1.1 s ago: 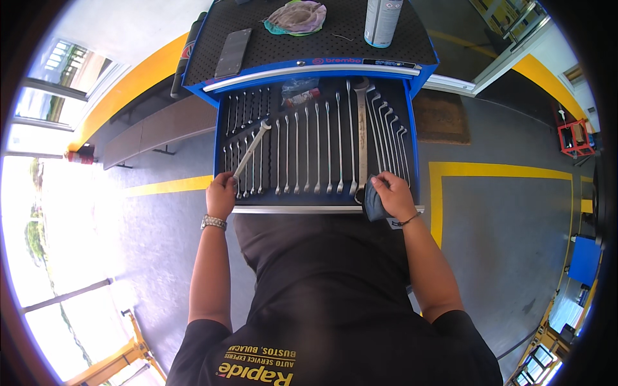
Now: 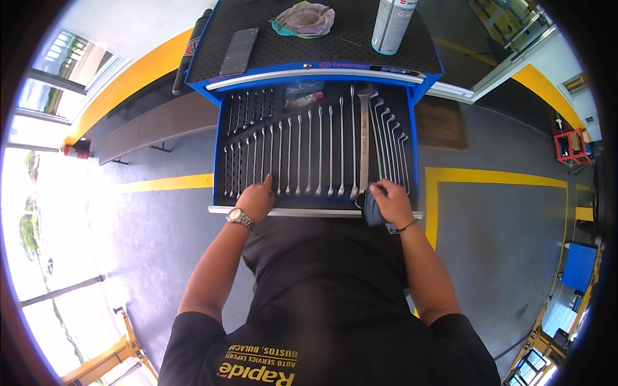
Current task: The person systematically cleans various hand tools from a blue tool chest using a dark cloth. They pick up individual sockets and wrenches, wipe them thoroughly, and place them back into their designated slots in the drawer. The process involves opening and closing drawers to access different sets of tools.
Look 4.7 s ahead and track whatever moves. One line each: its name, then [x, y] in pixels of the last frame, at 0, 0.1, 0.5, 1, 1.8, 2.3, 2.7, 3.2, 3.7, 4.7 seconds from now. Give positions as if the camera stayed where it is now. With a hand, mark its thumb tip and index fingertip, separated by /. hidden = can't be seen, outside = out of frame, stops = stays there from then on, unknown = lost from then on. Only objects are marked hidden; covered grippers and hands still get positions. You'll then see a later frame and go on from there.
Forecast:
blue wrench drawer: [315, 150] [315, 150] [315, 151] [317, 151] [314, 122] hidden hidden hidden hidden hidden
blue socket and ratchet drawer: [313, 73] [313, 73] [313, 73] [313, 73] [313, 76] [314, 108] [314, 142] [312, 151] stops
dark blue-grey cloth: [374, 208] [374, 208] [399, 200] [412, 196] [397, 97] [404, 171] [411, 244] [382, 198] stops
pink paint marker with white barrel: hidden hidden hidden hidden hidden hidden hidden [361, 75] [356, 81] [346, 211]
left hand: [270, 194]/[268, 175] [271, 195]/[269, 176] [288, 219]/[286, 207] [287, 218]/[282, 209] [284, 177]/[268, 173] [234, 165]/[228, 164] [248, 188]/[243, 192] [252, 202]/[247, 210] [255, 205]/[249, 214] [320, 239]/[319, 219]
right hand: [372, 187]/[376, 188] [373, 187]/[376, 188] [411, 178]/[404, 181] [428, 174]/[413, 170] [408, 79]/[401, 78] [420, 140]/[406, 145] [415, 215]/[409, 223] [389, 130]/[394, 124] [375, 88]/[377, 82] [335, 216]/[334, 221]

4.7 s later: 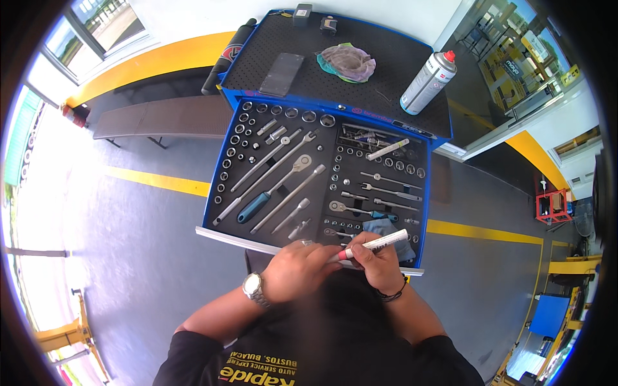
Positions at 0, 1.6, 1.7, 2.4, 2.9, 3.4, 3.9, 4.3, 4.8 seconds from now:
pink paint marker with white barrel: [372, 244] [459, 292] [458, 292] [392, 255] [348, 242] [412, 264] [425, 288] [418, 295] [410, 295]
white marker cap: [331, 259] [368, 289] [370, 290] [340, 255] [330, 259] [318, 263] [304, 268] [332, 281] [346, 285]
left hand: [333, 266]/[336, 248] [367, 298]/[375, 280] [367, 299]/[377, 281] [344, 260]/[350, 253] [326, 256]/[329, 240] [322, 270]/[305, 210] [333, 317]/[324, 225] [354, 334]/[362, 233] [363, 339]/[375, 241]
right hand: [352, 247]/[349, 252] [422, 306]/[433, 286] [420, 307]/[432, 286] [359, 271]/[364, 252] [348, 252]/[344, 242] [439, 278]/[438, 265] [450, 304]/[454, 286] [436, 310]/[443, 300] [421, 309]/[429, 306]

